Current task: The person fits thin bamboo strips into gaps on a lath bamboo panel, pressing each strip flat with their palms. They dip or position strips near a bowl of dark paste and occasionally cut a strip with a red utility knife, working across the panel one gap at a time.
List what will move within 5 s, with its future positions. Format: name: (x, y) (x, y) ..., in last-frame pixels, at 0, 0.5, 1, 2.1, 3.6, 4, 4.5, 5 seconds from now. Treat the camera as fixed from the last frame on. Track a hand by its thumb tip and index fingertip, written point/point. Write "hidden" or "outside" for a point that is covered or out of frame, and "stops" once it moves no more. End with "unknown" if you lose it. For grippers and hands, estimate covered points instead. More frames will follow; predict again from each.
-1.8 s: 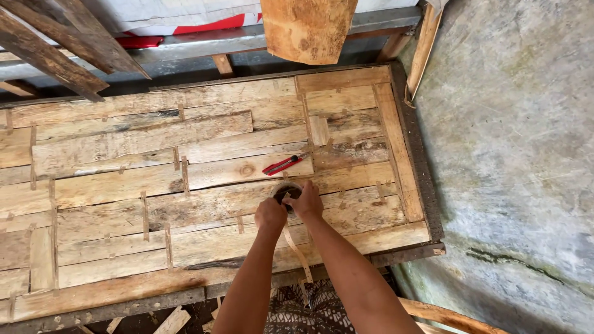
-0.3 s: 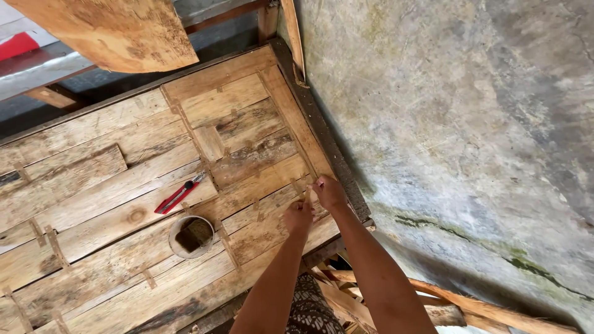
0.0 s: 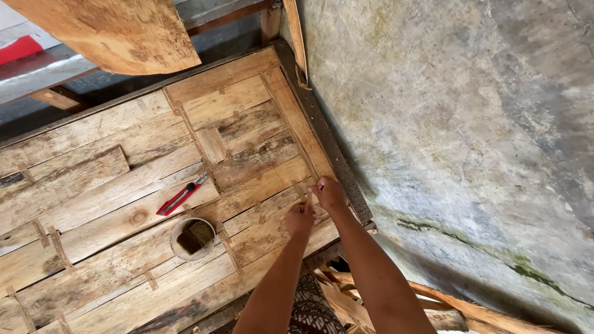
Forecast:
thin tan strip: (309, 198) (309, 197) (279, 265) (214, 282) (170, 238) stops
left hand: (309, 205)/(310, 207) (309, 204)/(310, 208) (329, 217)/(325, 215) (180, 235)/(184, 228) (162, 246)/(162, 247) stops
right hand: (307, 189)/(319, 189) (306, 193)/(319, 190) (306, 197)/(318, 189) (198, 227)/(204, 220) (210, 211)/(215, 195) (214, 220)/(213, 194) (212, 220)/(209, 196) (210, 218)/(212, 201)

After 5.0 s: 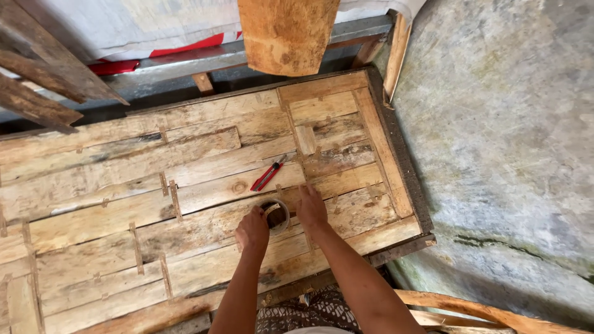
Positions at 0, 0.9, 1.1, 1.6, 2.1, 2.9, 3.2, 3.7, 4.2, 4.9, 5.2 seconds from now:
thin tan strip: (270, 210) (265, 216) (262, 217) (227, 268) (225, 263) (258, 226) (262, 203) (325, 173) stops
left hand: (263, 212)/(260, 215) (259, 216)/(256, 215) (260, 218)/(255, 217) (260, 219)/(255, 217) (252, 218)/(252, 216) (252, 232)/(250, 224) (256, 207)/(255, 204) (317, 182)/(314, 179) (323, 180)/(319, 178) stops
right hand: (298, 201)/(301, 187) (269, 212)/(276, 201) (266, 213)/(274, 201) (266, 217)/(277, 205) (271, 212)/(276, 204) (263, 216)/(275, 206) (282, 200)/(286, 198) (340, 188)/(344, 172) (336, 193)/(341, 174) (341, 188)/(342, 173) (340, 197)/(341, 177)

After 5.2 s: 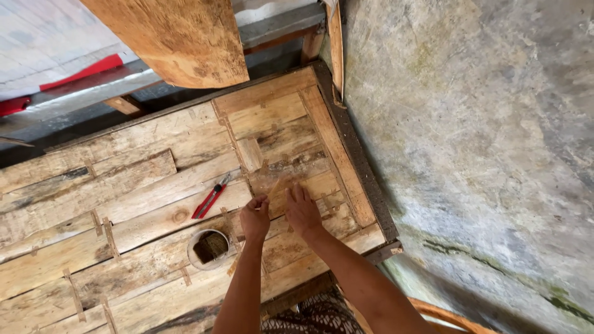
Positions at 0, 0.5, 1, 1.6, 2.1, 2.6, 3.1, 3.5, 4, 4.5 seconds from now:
thin tan strip: (274, 189) (272, 221) (274, 214) (273, 215) (270, 218) (272, 218) (272, 218) (272, 217) (269, 213) (272, 188)
left hand: (266, 200)/(265, 198) (303, 183)/(302, 182) (321, 173)/(319, 175) (319, 173)/(316, 175) (319, 174)/(316, 177) (319, 174)/(316, 177) (318, 174)/(316, 177) (320, 173)/(315, 177) (316, 176)/(311, 179) (318, 181)/(316, 180)
right hand: (288, 212)/(289, 190) (333, 181)/(333, 176) (339, 167)/(342, 167) (335, 166)/(343, 168) (330, 168)/(343, 169) (330, 166)/(343, 168) (326, 170)/(341, 167) (322, 172)/(341, 165) stops

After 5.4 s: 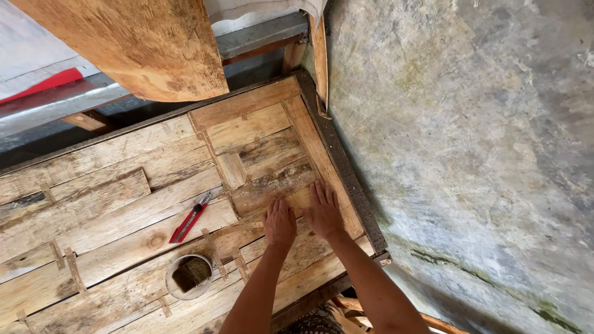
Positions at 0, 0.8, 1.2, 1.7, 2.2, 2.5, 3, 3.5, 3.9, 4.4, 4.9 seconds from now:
thin tan strip: (237, 224) (235, 227) (238, 228) (234, 232) (257, 214) (236, 249) (253, 214) stops
left hand: (292, 208)/(286, 205) (290, 210)/(286, 207) (286, 213)/(286, 212) (270, 220)/(270, 214) (239, 259)/(237, 253) (171, 274)/(168, 278) (107, 303)/(80, 288) (89, 308)/(71, 290) (53, 330)/(7, 327) (44, 331)/outside outside
right hand: (301, 205)/(313, 179) (304, 203)/(318, 179) (308, 200)/(315, 177) (282, 215)/(280, 209) (285, 210)/(280, 194) (217, 234)/(230, 235) (99, 313)/(92, 292) (104, 305)/(103, 279) (102, 306)/(101, 279) (100, 307)/(96, 281) (101, 308)/(95, 282)

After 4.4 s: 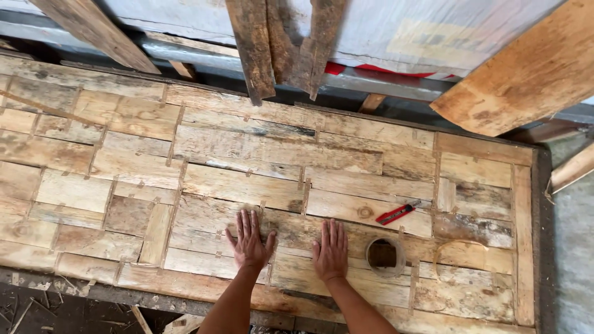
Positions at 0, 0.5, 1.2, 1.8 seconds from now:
left hand: (275, 232)/(252, 210) (273, 233)/(251, 211) (268, 235)/(250, 212) (257, 229)/(246, 209)
right hand: (315, 240)/(325, 220) (314, 241)/(324, 221) (313, 241)/(323, 221) (323, 221)/(335, 211)

